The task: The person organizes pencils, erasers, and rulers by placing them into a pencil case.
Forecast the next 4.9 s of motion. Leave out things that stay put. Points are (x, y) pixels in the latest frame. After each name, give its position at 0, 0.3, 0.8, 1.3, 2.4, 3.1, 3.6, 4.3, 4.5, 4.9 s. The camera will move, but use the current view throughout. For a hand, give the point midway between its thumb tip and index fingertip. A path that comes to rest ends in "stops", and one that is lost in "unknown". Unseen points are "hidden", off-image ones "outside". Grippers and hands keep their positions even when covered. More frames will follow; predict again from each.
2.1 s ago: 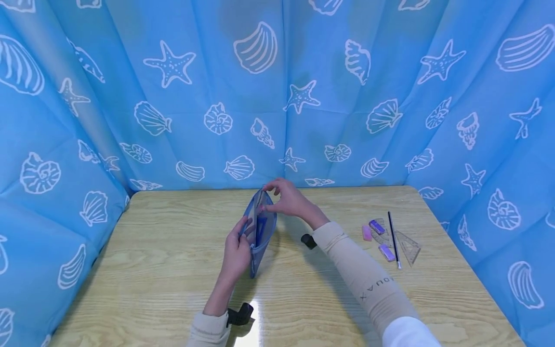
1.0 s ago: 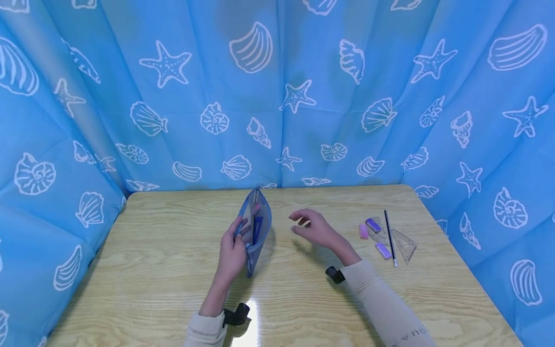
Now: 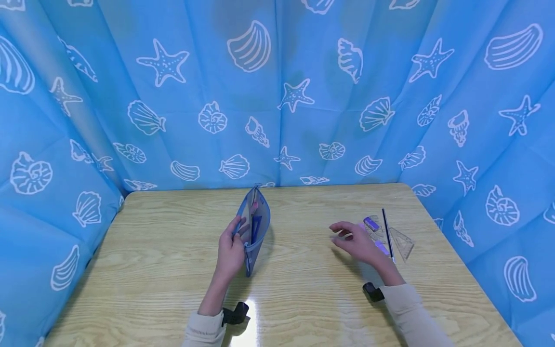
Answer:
pink eraser: (361, 230) (361, 230) (361, 230) (361, 230) (358, 234) (355, 231) (350, 229) (340, 229) (337, 229) (332, 229)
right hand: (334, 231) (344, 229) (361, 229) (365, 231) (359, 234) (355, 229) (350, 229) (341, 228) (338, 228) (332, 229)

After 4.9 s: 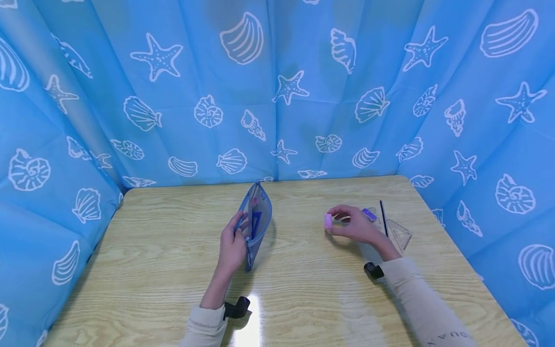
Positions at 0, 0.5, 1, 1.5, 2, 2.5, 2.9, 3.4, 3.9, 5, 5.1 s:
pink eraser: (329, 221) (316, 219) (299, 213) (286, 207) (278, 202) (266, 200) (261, 200) (257, 200) hidden hidden hidden
right hand: (330, 221) (318, 219) (302, 214) (290, 206) (282, 203) (271, 200) (266, 200) (261, 199) (263, 198) (313, 210) (317, 211)

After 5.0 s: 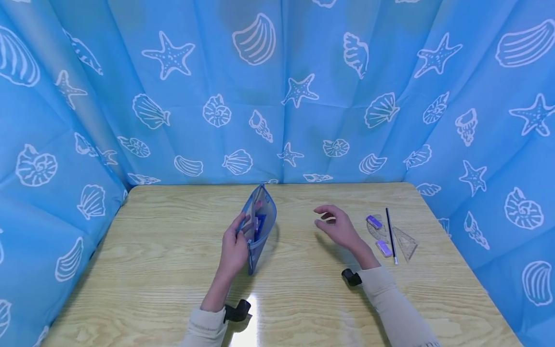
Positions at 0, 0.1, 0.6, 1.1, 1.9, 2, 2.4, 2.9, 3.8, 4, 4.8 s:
dark blue pencil: (391, 235) (391, 235) (391, 235) (391, 235) (391, 235) (392, 234) (392, 234) (391, 232) (392, 231) (392, 228) (370, 223)
right hand: (318, 214) (323, 216) (351, 219) (376, 223) (398, 230) (397, 230) (394, 229) (389, 226) (390, 221) (389, 217) (368, 211)

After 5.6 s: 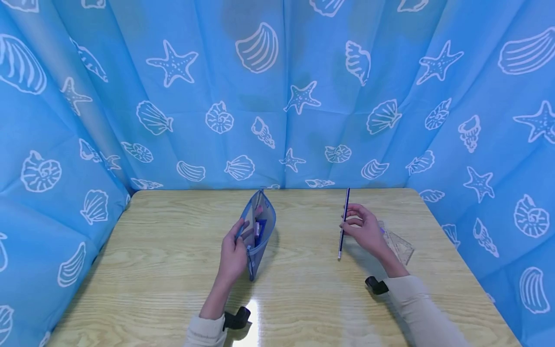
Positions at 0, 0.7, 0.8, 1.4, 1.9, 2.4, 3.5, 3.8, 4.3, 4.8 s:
dark blue pencil: (343, 224) (311, 204) (307, 199) (276, 198) (260, 211) (256, 217) (253, 228) stops
right hand: (344, 214) (313, 197) (309, 194) (281, 191) (265, 204) (261, 207) (305, 216) (334, 223) (371, 231) (382, 234)

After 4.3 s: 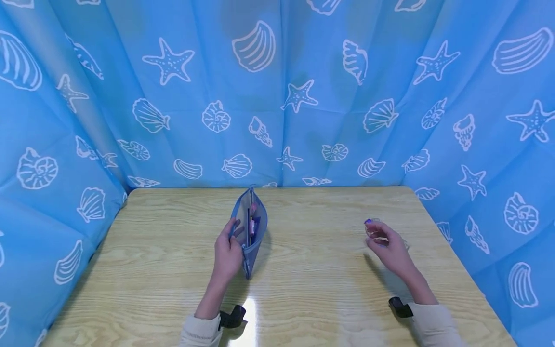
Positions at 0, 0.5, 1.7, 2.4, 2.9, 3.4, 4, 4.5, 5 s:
light purple eraser: (381, 252) (381, 252) (381, 252) (380, 251) (377, 246) (372, 242) (355, 240) (341, 237) (331, 238)
right hand: (367, 229) (377, 233) (379, 250) (380, 252) (376, 243) (371, 240) (357, 239) (344, 237) (333, 237)

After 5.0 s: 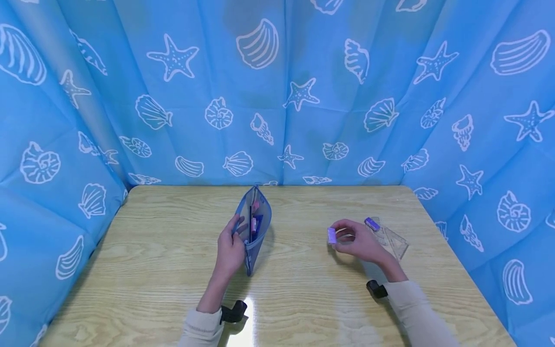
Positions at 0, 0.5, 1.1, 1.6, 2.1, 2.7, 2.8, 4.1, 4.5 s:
light purple eraser: (332, 235) (313, 229) (290, 221) (274, 214) (260, 218) (255, 227) hidden hidden hidden
right hand: (334, 236) (316, 230) (294, 221) (279, 214) (266, 218) (260, 224) (259, 224) (317, 228) (332, 229)

